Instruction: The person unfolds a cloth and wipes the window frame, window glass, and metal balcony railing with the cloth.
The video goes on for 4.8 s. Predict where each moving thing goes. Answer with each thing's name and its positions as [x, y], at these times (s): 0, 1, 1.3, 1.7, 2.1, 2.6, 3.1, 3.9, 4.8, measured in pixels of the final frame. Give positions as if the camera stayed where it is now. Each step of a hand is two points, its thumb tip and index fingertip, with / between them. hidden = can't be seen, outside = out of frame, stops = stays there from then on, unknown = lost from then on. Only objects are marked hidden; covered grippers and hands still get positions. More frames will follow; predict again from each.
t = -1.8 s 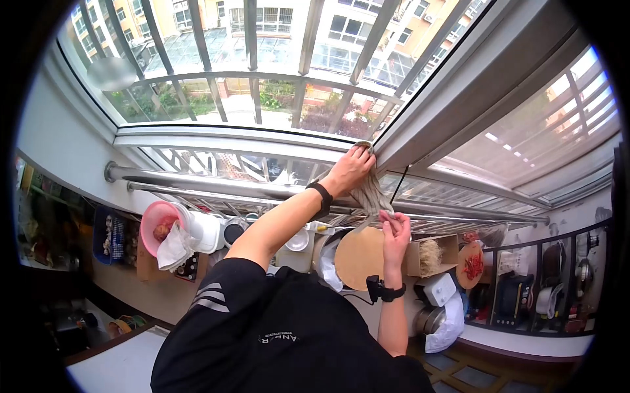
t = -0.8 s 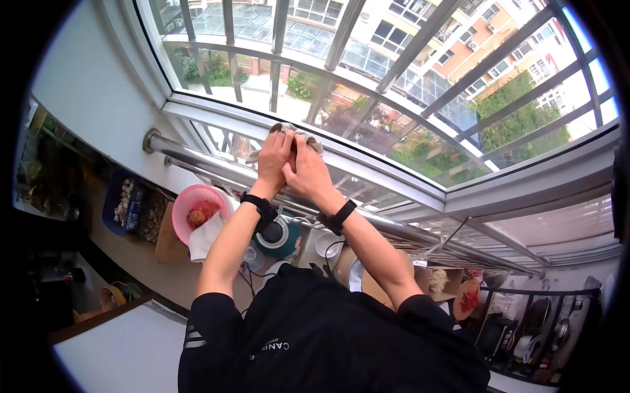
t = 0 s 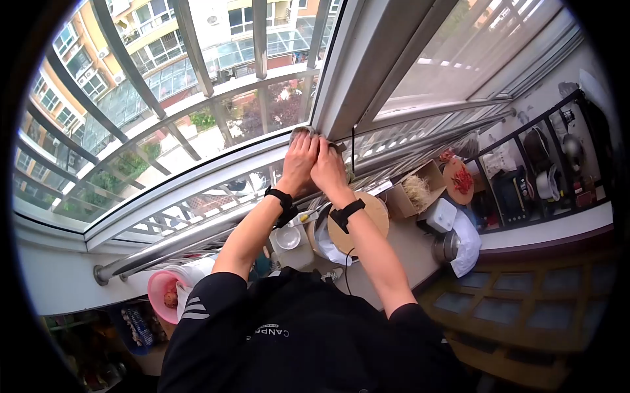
gray striped cloth: [311, 136] [321, 150] [320, 151] [321, 153] [325, 152] [321, 132] [314, 135] [131, 210] [116, 233]
left hand: [317, 151]/[318, 135] [317, 171]/[326, 147] [314, 172]/[326, 151] [312, 168]/[322, 154] [314, 166]/[327, 147] [314, 161]/[316, 139] [306, 162]/[308, 142] [153, 232]/[132, 213] [117, 238]/[107, 228]
right hand: [318, 156]/[322, 136] [314, 173]/[316, 170] [312, 175]/[314, 173] [309, 176]/[313, 170] [313, 175]/[324, 163] [314, 140]/[320, 129] [297, 144]/[301, 133] [129, 230]/[118, 220] [129, 246]/[115, 231]

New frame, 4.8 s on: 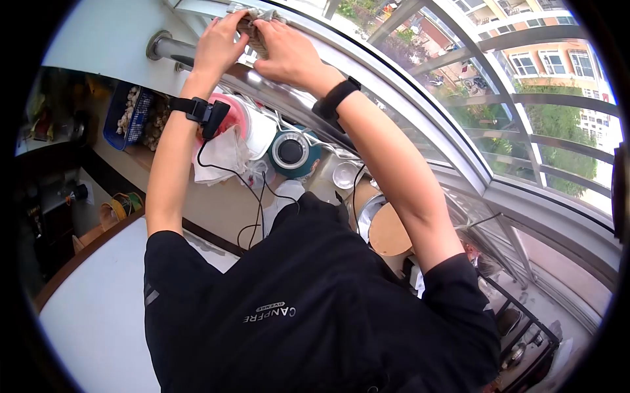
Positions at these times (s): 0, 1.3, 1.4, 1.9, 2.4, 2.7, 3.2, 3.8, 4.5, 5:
gray striped cloth: [256, 28] [382, 169] [387, 172] [379, 150] [393, 163] [433, 194] [451, 208] [447, 204] [319, 120] [326, 123]
left hand: [244, 32]/[245, 10] [330, 181]/[330, 175] [342, 188]/[346, 178] [342, 148]/[355, 117] [362, 160]/[380, 140] [416, 197]/[427, 181] [441, 209]/[448, 198] [434, 203]/[442, 196] [293, 118]/[315, 95] [297, 120]/[317, 97]
right hand: [259, 60]/[260, 26] [414, 226]/[414, 222] [412, 231]/[412, 227] [387, 176]/[409, 151] [395, 177]/[406, 161] [431, 203]/[442, 192] [441, 219]/[459, 202] [436, 206]/[449, 194] [320, 150]/[343, 108] [340, 148]/[355, 122]

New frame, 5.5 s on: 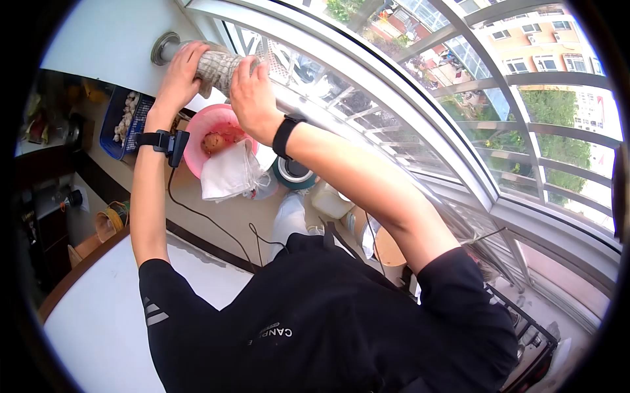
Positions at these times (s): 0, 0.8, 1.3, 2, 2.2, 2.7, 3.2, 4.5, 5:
gray striped cloth: [219, 72] [255, 84] [433, 206] [386, 339] [396, 340] [442, 331] [452, 328] [481, 319] [493, 310]
left hand: [195, 76]/[209, 47] [232, 88]/[236, 58] [410, 204]/[430, 191] [375, 341]/[382, 330] [389, 357]/[397, 346] [430, 337]/[437, 333] [453, 324]/[455, 322] [493, 325]/[490, 326] [500, 305]/[498, 305]
right hand: [243, 90]/[244, 67] [276, 118]/[283, 92] [416, 235]/[429, 226] [392, 339]/[394, 332] [397, 340]/[399, 334] [436, 344]/[441, 337] [452, 327]/[458, 324] [472, 313]/[472, 311] [483, 309]/[480, 307]

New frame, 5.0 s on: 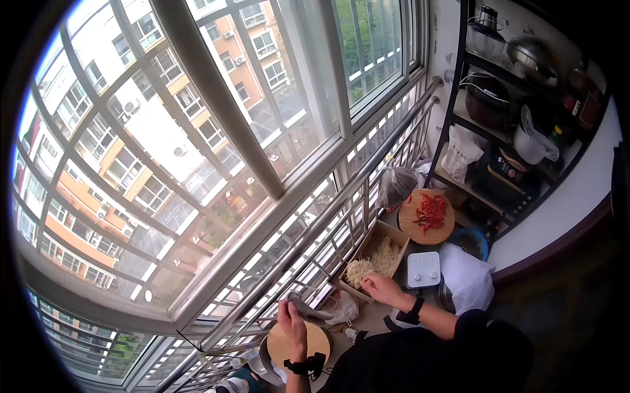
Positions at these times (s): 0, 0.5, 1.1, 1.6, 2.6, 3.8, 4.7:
gray striped cloth: [310, 309] [357, 246] [355, 242] [361, 284] [229, 320] [352, 188] [357, 173]
left hand: [290, 302]/[295, 303] [345, 239]/[348, 235] [331, 244]/[333, 244] [351, 279]/[353, 271] [234, 336]/[214, 323] [344, 206]/[337, 190] [357, 190]/[350, 182]
right hand: [364, 282]/[366, 282] [370, 255]/[361, 236] [381, 241]/[377, 237] [363, 289]/[356, 285] [240, 325]/[222, 316] [357, 187]/[349, 179] [354, 179]/[352, 166]

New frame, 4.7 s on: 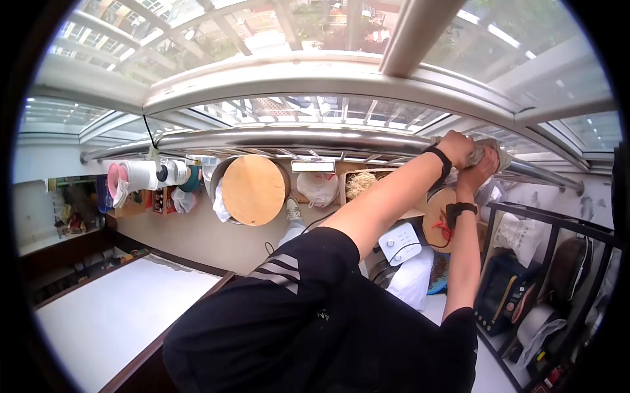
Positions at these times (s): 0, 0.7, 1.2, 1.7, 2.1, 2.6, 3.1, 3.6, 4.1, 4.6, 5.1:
gray striped cloth: [479, 153] [295, 134] [193, 139] [189, 141] [274, 139] [354, 144] [271, 144] [168, 156] [177, 146] stops
left hand: [458, 162]/[463, 146] [282, 148]/[286, 131] [183, 149]/[180, 135] [189, 147]/[186, 130] [275, 144]/[268, 125] [362, 150]/[361, 128] [257, 152]/[247, 129] [169, 163]/[176, 158] [158, 142]/[174, 136] [171, 144]/[184, 132] [157, 139]/[168, 133]
right hand: [470, 153]/[486, 144] [284, 142]/[286, 118] [188, 146]/[178, 126] [189, 146]/[181, 128] [286, 145]/[277, 126] [375, 151]/[374, 126] [270, 145]/[263, 122] [171, 149]/[166, 134] [162, 150]/[169, 144] [166, 146]/[166, 134] [164, 145]/[168, 141]

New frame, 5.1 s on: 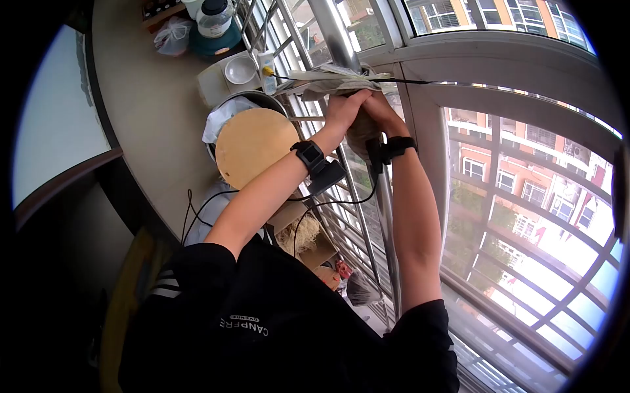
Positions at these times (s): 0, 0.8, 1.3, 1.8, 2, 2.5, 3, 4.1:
gray striped cloth: [360, 128] [377, 188] [388, 263] [401, 306] [401, 313] [399, 320] [397, 324] [401, 326]
left hand: [367, 89]/[362, 88] [381, 200]/[374, 199] [379, 266]/[370, 260] [392, 315]/[391, 306] [393, 314]/[400, 312] [393, 315]/[405, 315] [394, 319]/[401, 319] [398, 321]/[403, 321]
right hand: [348, 90]/[343, 82] [383, 207]/[397, 193] [390, 280]/[406, 276] [393, 310]/[404, 311] [394, 312]/[403, 316] [404, 317]/[405, 322] [402, 322]/[406, 325] [425, 333]/[425, 336]

